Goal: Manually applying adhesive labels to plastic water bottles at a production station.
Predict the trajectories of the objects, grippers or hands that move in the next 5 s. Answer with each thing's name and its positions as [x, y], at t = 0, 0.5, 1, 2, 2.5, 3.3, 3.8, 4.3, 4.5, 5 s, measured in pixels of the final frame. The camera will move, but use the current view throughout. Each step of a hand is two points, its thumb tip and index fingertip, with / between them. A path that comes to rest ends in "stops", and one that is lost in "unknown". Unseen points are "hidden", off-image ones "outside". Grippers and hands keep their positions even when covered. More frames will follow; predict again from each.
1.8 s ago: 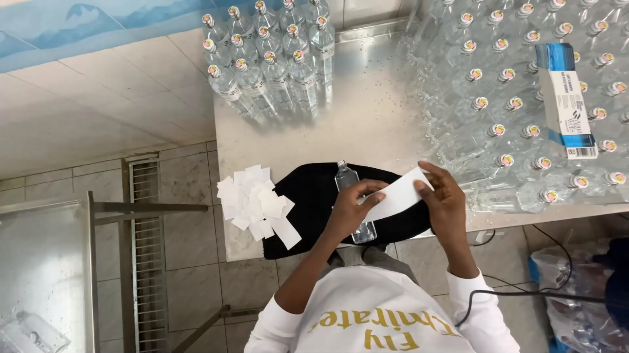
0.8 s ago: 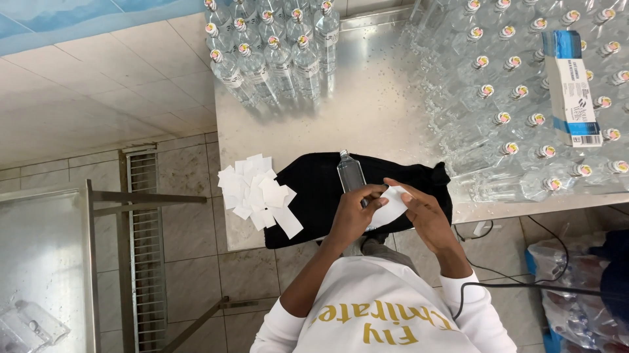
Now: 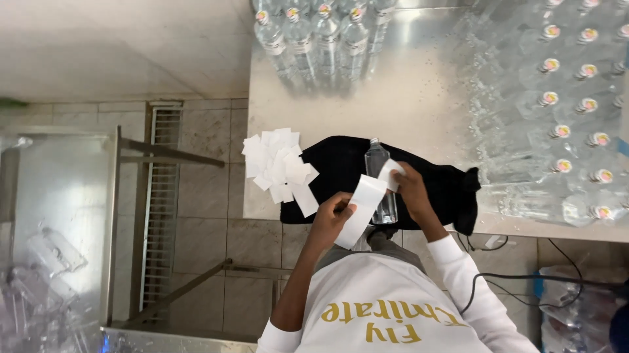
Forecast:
blue and white adhesive label: [360, 210] [283, 209] [314, 182] [323, 184] [315, 184] [315, 178] [312, 179] [309, 184] stops
short white backing paper piece: [390, 174] [289, 177] hidden hidden hidden hidden hidden hidden hidden hidden
long white backing paper strip: hidden hidden hidden hidden [354, 171] [359, 168] [355, 166] [367, 157] [350, 168] [338, 176]
left hand: [356, 202]/[359, 199] [271, 210]/[275, 209] [309, 188]/[311, 185] [328, 194]/[329, 188] [291, 193]/[307, 179] [309, 184]/[312, 178] [309, 186]/[314, 178] [297, 190]/[307, 186] [299, 189]/[308, 181] [301, 194]/[308, 185]
right hand: [393, 169]/[390, 165] [298, 177]/[290, 184] [331, 181]/[329, 168] [349, 184]/[339, 183] [362, 173]/[357, 179] [376, 162]/[364, 169] [350, 168]/[346, 185] [356, 176]/[357, 174] [335, 187]/[331, 181] [328, 189]/[321, 179]

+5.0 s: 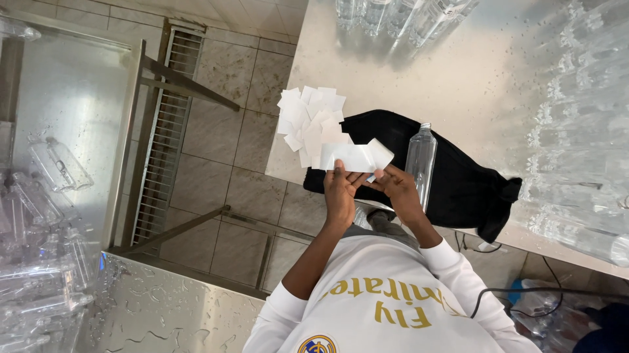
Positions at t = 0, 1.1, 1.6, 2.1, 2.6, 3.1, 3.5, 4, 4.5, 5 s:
blue and white adhesive label: [349, 158] [281, 175] [339, 148] [445, 169] [437, 163] [431, 154] stops
long white backing paper strip: [378, 154] [333, 143] [323, 125] [323, 125] [323, 125] hidden hidden hidden hidden hidden
left hand: [339, 166]/[347, 158] [267, 181]/[274, 173] [342, 166]/[346, 162] [422, 202]/[424, 197] [423, 156]/[408, 170] [418, 147]/[407, 153] [417, 149]/[408, 153] [416, 149]/[407, 154] [413, 150]/[403, 156] [419, 150]/[410, 152]
right hand: [376, 169]/[369, 156] [331, 143]/[333, 154] [348, 166]/[347, 151] [443, 174]/[439, 175] [447, 161]/[454, 159] [441, 150]/[450, 149] [442, 149]/[450, 149] [441, 150]/[449, 151] [444, 148]/[447, 154] [448, 149]/[450, 155]

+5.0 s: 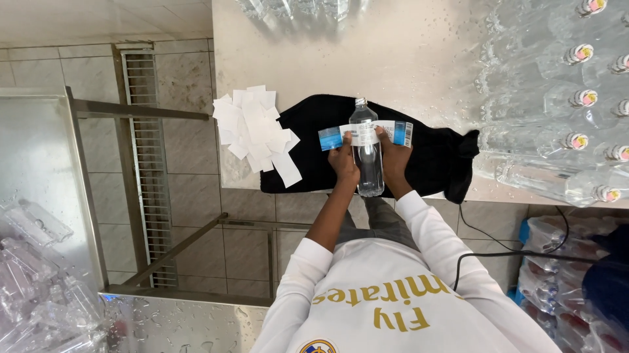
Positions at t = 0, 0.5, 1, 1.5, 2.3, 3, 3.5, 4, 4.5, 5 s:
clear plastic water bottle: [367, 147] [362, 127] [362, 143] [379, 157] [379, 157] [378, 158] [376, 155] [376, 162] [338, 200] [339, 191]
blue and white adhesive label: [365, 134] [360, 131] [361, 152] [370, 166] [357, 168] [356, 171] [372, 172] [382, 187] [356, 220] [351, 202]
left hand: [352, 131]/[347, 134] [349, 124]/[345, 116] [355, 155]/[348, 145] [365, 166]/[360, 161] [364, 165]/[360, 162] [363, 161]/[360, 159] [373, 199]/[358, 176] [364, 205]/[346, 148] [268, 178]/[344, 149] [295, 163]/[360, 156]
right hand: [375, 126]/[381, 130] [376, 108]/[378, 113] [380, 139]/[380, 134] [398, 160]/[403, 148] [419, 174]/[405, 145] [413, 145]/[381, 122] [362, 183]/[372, 134] [357, 178]/[386, 147] [358, 209]/[376, 170] [340, 215]/[357, 174]

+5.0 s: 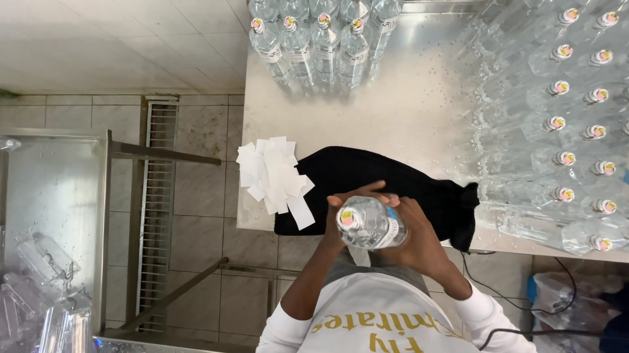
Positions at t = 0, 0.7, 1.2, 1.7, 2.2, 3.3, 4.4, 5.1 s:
clear plastic water bottle: [371, 223] [386, 53] [388, 46] [386, 59] stops
clear plastic water bottle: [526, 192] [526, 192] [526, 192] [526, 192] [515, 198] [378, 196] [414, 205] [401, 197]
blue and white adhesive label: [389, 228] [384, 61] [387, 54] stops
left hand: [332, 198]/[386, 195] [286, 239]/[296, 233] [295, 223]/[305, 214] [364, 208]/[371, 218] [358, 220]/[364, 231] [353, 222]/[347, 210] [377, 236]/[368, 221] [377, 221]/[382, 222]
right hand: [367, 248]/[382, 211] [365, 72]/[391, 48] [358, 74]/[402, 55] [529, 201]/[555, 193] [531, 196]/[543, 190] [373, 154]/[392, 154] [416, 163]/[421, 161] [456, 155]/[455, 146]

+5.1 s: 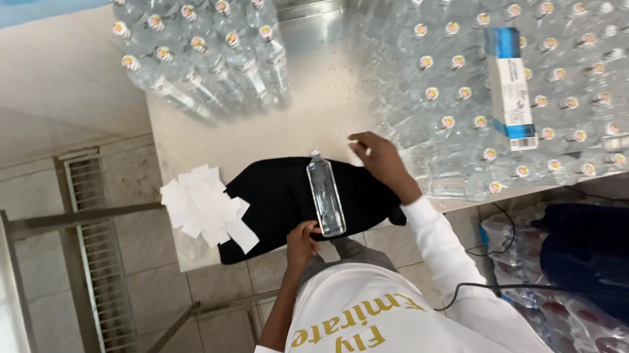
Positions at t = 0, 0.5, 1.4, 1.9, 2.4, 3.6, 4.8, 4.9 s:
blue and white adhesive label: [511, 88] [519, 89] [399, 235] [319, 271] [304, 280] [233, 284] [270, 258] [274, 256]
left hand: [309, 223]/[316, 223] [329, 196]/[339, 214] [387, 233]/[380, 209] [314, 264]/[310, 250] [303, 258]/[304, 247] [217, 278]/[220, 275] [278, 250]/[281, 241] [278, 249]/[281, 240]
right hand: [350, 145]/[348, 136] [534, 157]/[526, 145] [425, 212]/[421, 203] [318, 278]/[311, 255] [314, 255]/[311, 242] [202, 207]/[207, 210] [289, 253]/[278, 240] [290, 246]/[279, 238]

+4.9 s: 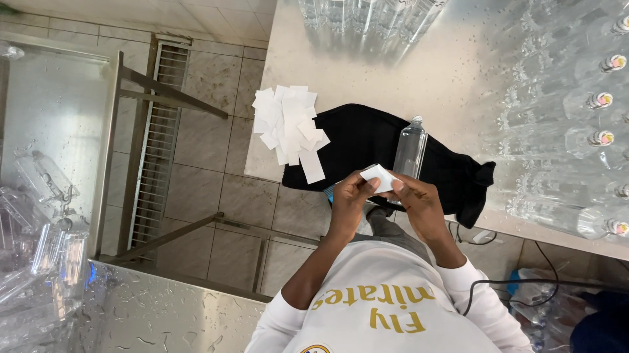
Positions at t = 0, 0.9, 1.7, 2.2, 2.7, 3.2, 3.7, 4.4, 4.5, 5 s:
blue and white adhesive label: [374, 180] [372, 179] [381, 183] [371, 166] [369, 157] [368, 156] [354, 163] [361, 157] [362, 158] [353, 165]
left hand: [374, 179]/[377, 173] [365, 174]/[374, 161] [367, 178]/[375, 154] [402, 194]/[377, 163] [341, 164]/[343, 154] [345, 164]/[361, 150] [390, 182]/[365, 158] [366, 167]/[371, 161] [367, 168]/[370, 161] [345, 170]/[350, 158]
right hand: [394, 178]/[382, 168] [406, 173]/[387, 161] [415, 165]/[401, 166] [400, 172]/[397, 162] [460, 153]/[453, 152] [410, 161]/[400, 155] [385, 181]/[381, 168] [391, 175]/[386, 164] [387, 176]/[384, 162] [412, 156]/[406, 151]

